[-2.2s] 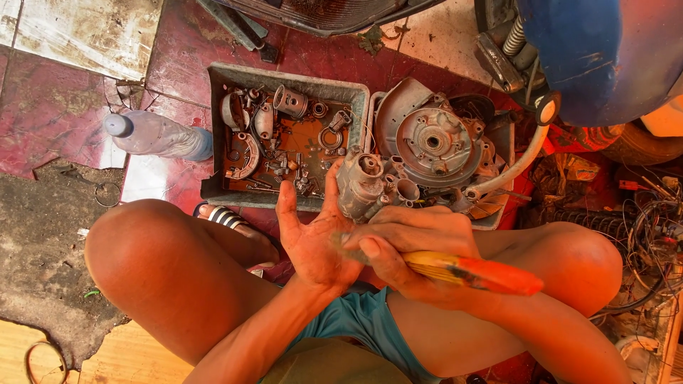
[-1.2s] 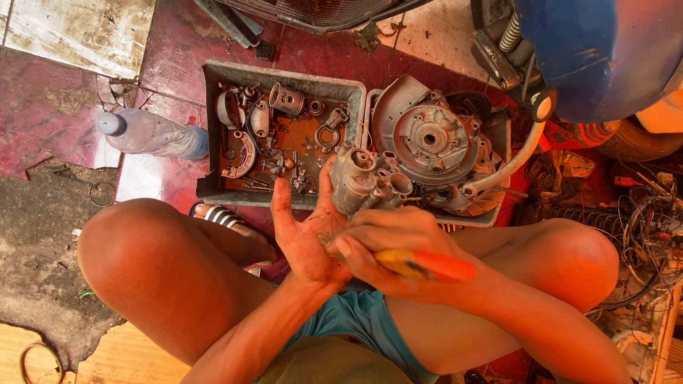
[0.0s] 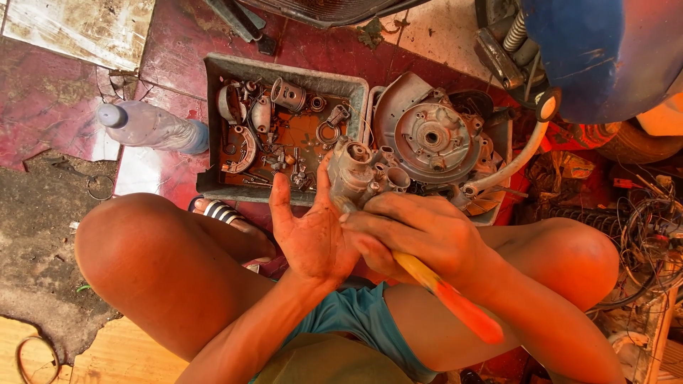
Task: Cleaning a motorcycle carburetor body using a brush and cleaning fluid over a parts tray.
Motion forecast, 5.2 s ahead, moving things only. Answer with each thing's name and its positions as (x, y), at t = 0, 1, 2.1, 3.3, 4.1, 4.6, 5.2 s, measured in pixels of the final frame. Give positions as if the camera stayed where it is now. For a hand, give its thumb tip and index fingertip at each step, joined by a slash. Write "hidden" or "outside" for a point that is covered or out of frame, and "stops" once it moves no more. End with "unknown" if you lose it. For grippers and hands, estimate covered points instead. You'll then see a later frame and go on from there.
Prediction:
gray metal carburetor body: (361, 175) (348, 171) (340, 172) (341, 178) (332, 192) (327, 225) (331, 239)
paintbrush with yellow-orange handle: (414, 268) (405, 244) (412, 244) (410, 227) (449, 192) (376, 230) (379, 225)
left hand: (279, 179)/(338, 145) (262, 180)/(319, 143) (263, 179)/(311, 147) (269, 187)/(311, 153) (295, 184)/(312, 159) (328, 227)/(316, 199) (351, 251)/(337, 220)
right hand: (359, 235)/(354, 225) (363, 216)/(358, 229) (366, 206)/(351, 213) (372, 196)/(359, 205) (418, 168)/(388, 167) (343, 227)/(335, 206) (354, 213)/(345, 225)

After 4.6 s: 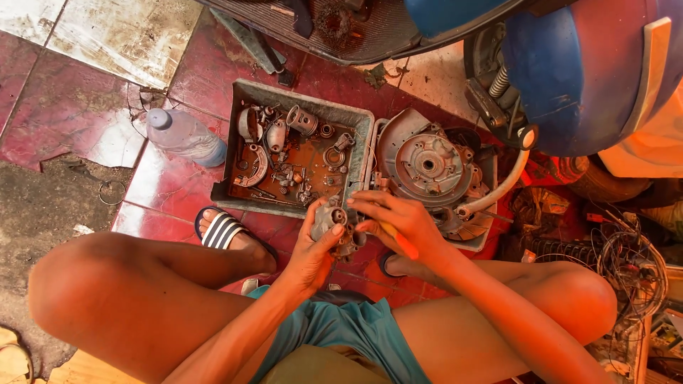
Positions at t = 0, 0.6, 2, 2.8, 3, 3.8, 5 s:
gray metal carburetor body: (336, 227) (340, 239) (344, 229) (283, 202) (288, 196) (341, 204) (193, 188)
paintbrush with yellow-orange handle: (386, 226) (387, 221) (413, 218) (316, 221) (314, 212) (365, 208) (335, 208)
clear plastic bottle with blue cap: (186, 137) (186, 137) (186, 137) (186, 137) (186, 137) (186, 137) (173, 144)
left hand: (338, 228)/(327, 204) (358, 252)/(347, 222) (357, 246)/(350, 214) (292, 203)/(274, 193) (298, 198)/(279, 187) (354, 207)/(338, 194) (194, 182)/(164, 187)
right hand: (357, 222)/(351, 203) (366, 212)/(357, 223) (385, 202)/(372, 209) (319, 232)/(307, 203) (310, 224)/(307, 195) (375, 225)/(367, 197) (201, 162)/(212, 129)

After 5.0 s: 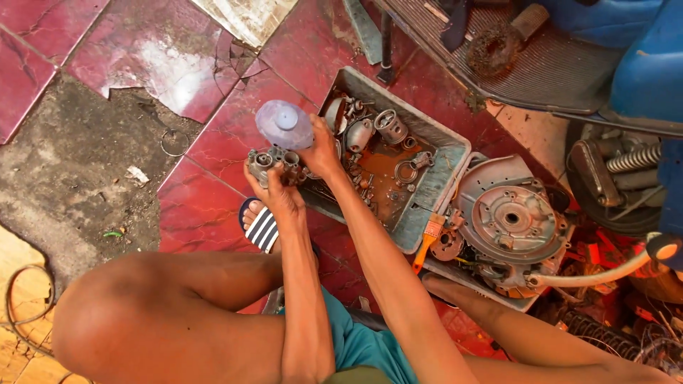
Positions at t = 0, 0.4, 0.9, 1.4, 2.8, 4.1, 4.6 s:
gray metal carburetor body: (273, 167) (287, 170) (340, 177) (362, 178) (389, 183) (398, 192) (386, 181)
clear plastic bottle with blue cap: (286, 127) (328, 106) (493, 174) (484, 244) (512, 236) (511, 232) (513, 242)
left hand: (278, 163)/(244, 157) (290, 172)/(258, 164) (344, 176)/(317, 161) (374, 171)/(349, 163) (404, 201)/(408, 169) (408, 207)/(407, 168) (395, 192)/(384, 164)
right hand: (284, 141)/(305, 110) (309, 126)/(332, 107) (455, 173)/(468, 143) (442, 233)/(453, 217) (451, 217)/(471, 205) (457, 202)/(474, 202) (455, 217)/(470, 209)

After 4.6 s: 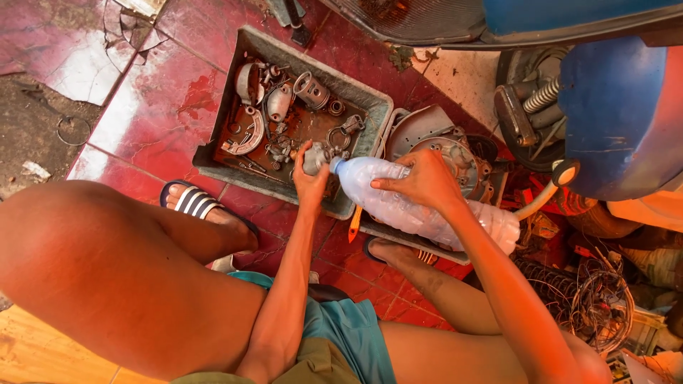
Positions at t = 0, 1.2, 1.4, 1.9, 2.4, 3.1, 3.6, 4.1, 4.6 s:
gray metal carburetor body: (318, 159) (313, 157) (314, 157) (320, 155) (325, 156) (278, 150) (203, 128) (162, 124) (194, 141)
clear plastic bottle with blue cap: (418, 201) (410, 216) (410, 204) (392, 188) (380, 164) (336, 116) (230, 56) (149, 52) (164, 79)
left hand: (328, 169)/(314, 141) (308, 155)/(316, 149) (310, 160)/(315, 152) (296, 154)/(306, 139) (267, 157)/(305, 134) (226, 160)/(255, 132) (159, 146)/(168, 106) (140, 129)/(149, 115) (186, 143)/(182, 127)
right hand: (380, 186)/(395, 177) (370, 202)/(383, 188) (377, 195)/(387, 178) (393, 187)/(403, 162) (395, 166)/(400, 151) (342, 136)/(350, 108) (229, 89)/(246, 43) (164, 79)/(168, 45) (187, 114)/(191, 76)

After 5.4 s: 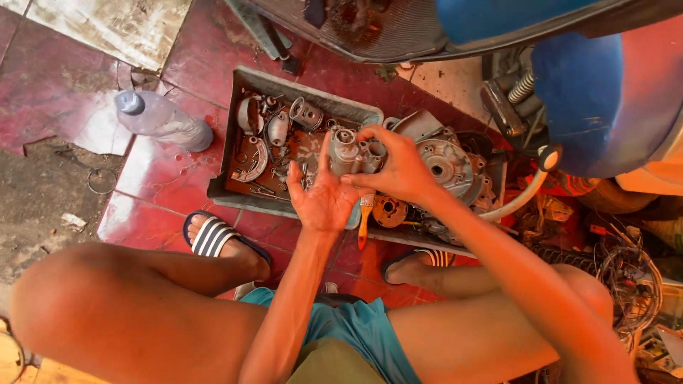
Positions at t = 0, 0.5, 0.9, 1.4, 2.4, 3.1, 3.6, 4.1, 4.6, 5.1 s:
gray metal carburetor body: (354, 154) (428, 171) (452, 164) (452, 167) (448, 166) (446, 167) (442, 167) (416, 173) stops
left hand: (292, 167)/(329, 133) (333, 168)/(384, 144) (344, 172)/(396, 156) (349, 181)/(402, 161) (409, 208)/(401, 173) (402, 203)/(393, 184) (404, 205)/(392, 182) (383, 195)/(378, 186) (378, 191)/(376, 187) (384, 195)/(379, 184)
right hand: (349, 181)/(359, 144) (412, 198)/(433, 159) (426, 185)/(459, 156) (425, 188)/(456, 163) (423, 184)/(456, 163) (422, 185)/(454, 163) (418, 186)/(450, 163) (405, 190)/(431, 167) (401, 187)/(429, 165) (406, 187)/(434, 164)

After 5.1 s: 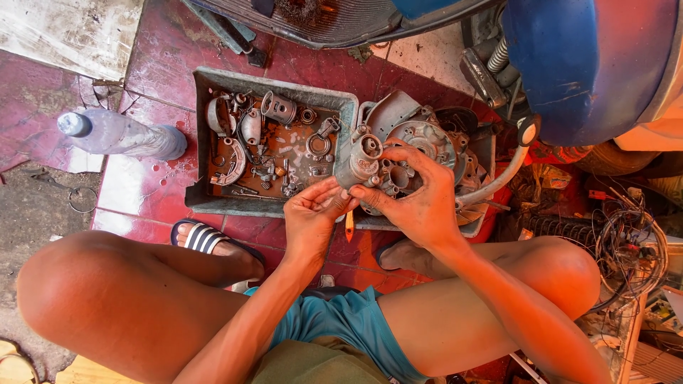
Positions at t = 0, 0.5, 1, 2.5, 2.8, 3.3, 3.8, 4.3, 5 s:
gray metal carburetor body: (369, 164) (373, 163) (367, 168) (309, 216) (312, 220) (309, 206) (319, 214) (325, 220) (334, 221)
paintbrush with yellow-orange handle: (350, 223) (350, 223) (350, 223) hidden hidden (439, 177) (395, 221) (390, 196) (397, 184)
left hand: (345, 194)/(340, 182) (322, 184)/(330, 163) (336, 186)/(337, 185) (250, 175)/(319, 177) (253, 180)/(313, 183) (275, 186)/(291, 193) (293, 184)/(332, 175) (308, 186)/(319, 200) (310, 187)/(335, 199)
right hand: (351, 187)/(379, 159) (353, 185)/(381, 157) (350, 188)/(375, 162) (361, 223)/(354, 218) (352, 218)/(345, 199) (435, 176)/(446, 159) (358, 198)/(358, 204) (359, 163)/(354, 188) (370, 156)/(358, 170)

